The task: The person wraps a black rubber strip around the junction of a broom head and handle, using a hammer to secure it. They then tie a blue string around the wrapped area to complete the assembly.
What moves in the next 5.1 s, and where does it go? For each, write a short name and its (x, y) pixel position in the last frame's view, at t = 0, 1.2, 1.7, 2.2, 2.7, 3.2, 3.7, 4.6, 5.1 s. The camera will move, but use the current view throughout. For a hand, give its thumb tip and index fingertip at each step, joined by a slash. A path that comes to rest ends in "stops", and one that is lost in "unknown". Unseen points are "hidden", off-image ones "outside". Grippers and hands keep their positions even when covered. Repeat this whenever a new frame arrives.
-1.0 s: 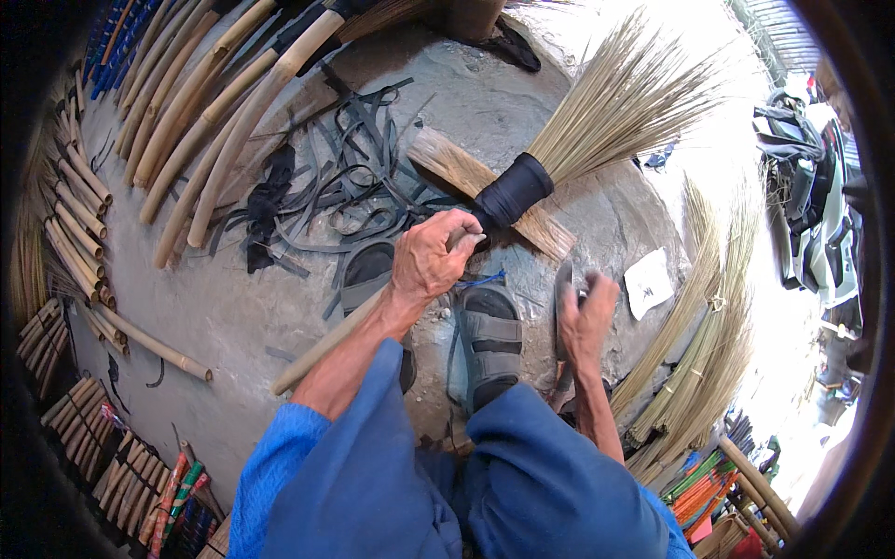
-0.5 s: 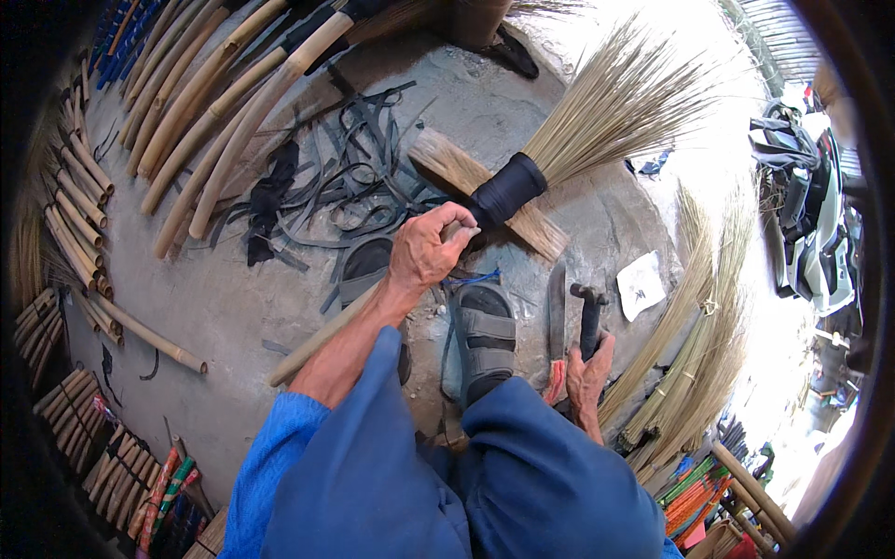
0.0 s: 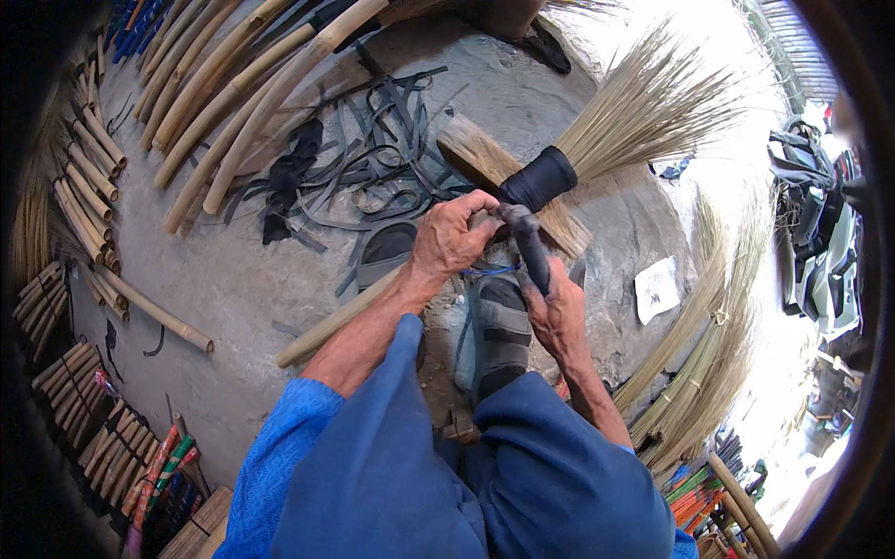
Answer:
straw broom with bamboo handle and black rubber wrap: (523, 190) (524, 194) (523, 196) (524, 193) (527, 195) (527, 195) (526, 195) (514, 200) (476, 226)
hammer with black handle: (533, 254) (533, 270) (525, 283) (551, 252) (545, 260) (528, 302) (525, 297) (556, 344) (556, 344)
left hand: (499, 220)/(493, 210) (503, 227)/(498, 211) (501, 227)/(499, 215) (505, 227)/(495, 201) (502, 234)/(483, 188) (499, 233)/(479, 186) (498, 234)/(479, 186) (501, 236)/(484, 199) (458, 263)/(444, 233)
right hand: (526, 279)/(538, 260) (532, 298)/(541, 271) (537, 298)/(543, 270) (548, 286)/(557, 261) (544, 294)/(550, 273) (529, 311)/(531, 287) (522, 296)/(525, 277) (601, 291)/(614, 272) (685, 101)/(668, 96)

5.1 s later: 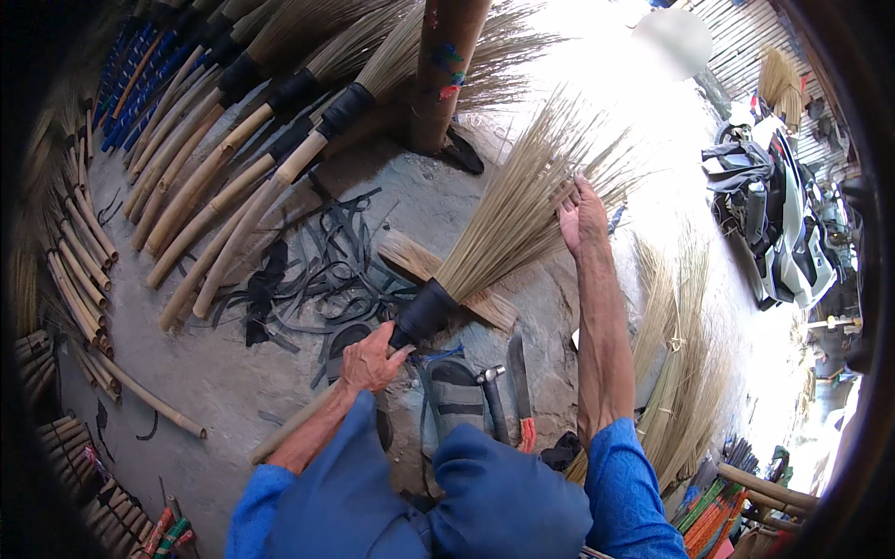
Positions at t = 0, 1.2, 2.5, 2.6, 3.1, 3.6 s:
straw broom with bamboo handle and black rubber wrap: (418, 320) (421, 333) (104, 272) (63, 263) (102, 254) (127, 26)
left hand: (407, 351)/(393, 329) (397, 366)/(394, 327) (285, 409)/(276, 405) (255, 422)/(247, 419) (251, 427)/(241, 427) (105, 259)/(75, 256)
right hand: (578, 171)/(566, 171) (488, 326)/(472, 325) unknown

